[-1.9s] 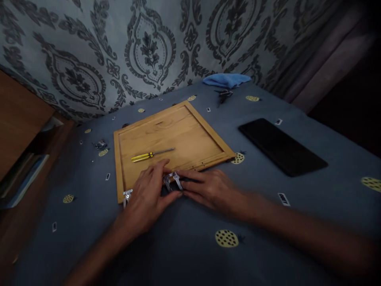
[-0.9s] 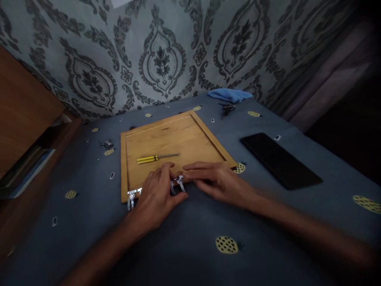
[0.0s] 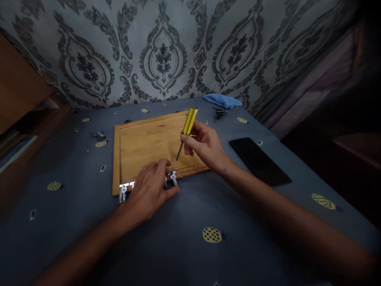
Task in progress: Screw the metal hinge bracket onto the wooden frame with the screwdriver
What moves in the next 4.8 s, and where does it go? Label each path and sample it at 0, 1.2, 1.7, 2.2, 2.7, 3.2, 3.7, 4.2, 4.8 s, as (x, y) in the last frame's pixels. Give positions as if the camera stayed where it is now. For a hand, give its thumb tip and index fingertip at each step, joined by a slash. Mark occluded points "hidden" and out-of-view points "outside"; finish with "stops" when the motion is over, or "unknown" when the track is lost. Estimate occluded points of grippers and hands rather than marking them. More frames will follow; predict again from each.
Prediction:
yellow-handled screwdriver: (186, 132) (183, 150) (174, 149) (181, 150) (187, 142) (185, 145) (184, 146) (182, 148) (182, 152)
right hand: (177, 134)/(182, 135) (171, 156)/(182, 155) (167, 154)/(164, 150) (172, 160)/(172, 151) (176, 142)/(183, 144) (172, 148)/(183, 150) (172, 149)/(185, 151) (169, 152)/(184, 151) (170, 156)/(185, 152)

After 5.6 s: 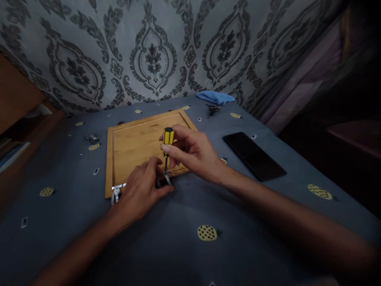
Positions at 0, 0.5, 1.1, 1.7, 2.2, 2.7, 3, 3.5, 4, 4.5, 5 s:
yellow-handled screwdriver: (168, 144) (168, 143) (168, 146) (173, 142) (172, 143) (172, 144) (171, 145) (165, 156) (169, 151) (170, 148) (170, 143)
right hand: (155, 148)/(168, 148) (155, 149)/(171, 149) (161, 154)/(169, 155) (160, 145)/(176, 146) (161, 146)/(174, 146) (160, 146)/(178, 147) (160, 150)/(178, 148) (157, 162)/(174, 161) (159, 158)/(182, 155) (160, 154)/(181, 152) (162, 148)/(174, 147)

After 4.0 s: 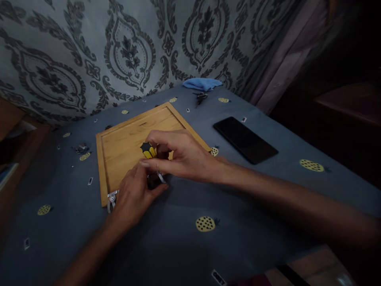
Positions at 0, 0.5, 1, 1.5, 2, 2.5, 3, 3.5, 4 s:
yellow-handled screwdriver: (151, 154) (152, 150) (153, 144) (151, 145) (156, 138) (153, 144) (151, 144) (147, 144) (148, 140)
right hand: (142, 162)/(163, 156) (143, 158)/(163, 152) (145, 151)/(157, 148) (145, 151)/(153, 147) (140, 145)/(163, 139) (144, 150)/(158, 145) (145, 151)/(148, 149) (142, 153)/(153, 146) (142, 147)/(157, 144)

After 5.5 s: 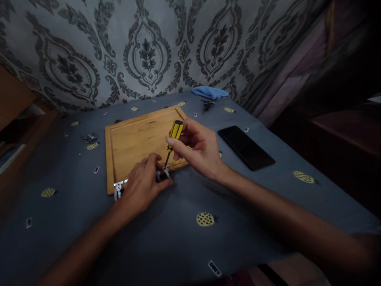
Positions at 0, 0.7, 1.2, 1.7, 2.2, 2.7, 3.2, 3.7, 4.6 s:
yellow-handled screwdriver: (173, 138) (167, 141) (166, 145) (160, 140) (162, 139) (163, 151) (160, 137) (165, 145) (161, 141)
right hand: (162, 142)/(178, 142) (157, 145)/(172, 145) (150, 148)/(169, 147) (146, 145)/(163, 144) (148, 145)/(163, 143) (150, 157)/(171, 155) (144, 137)/(164, 138) (154, 152)/(162, 148) (150, 139)/(168, 142)

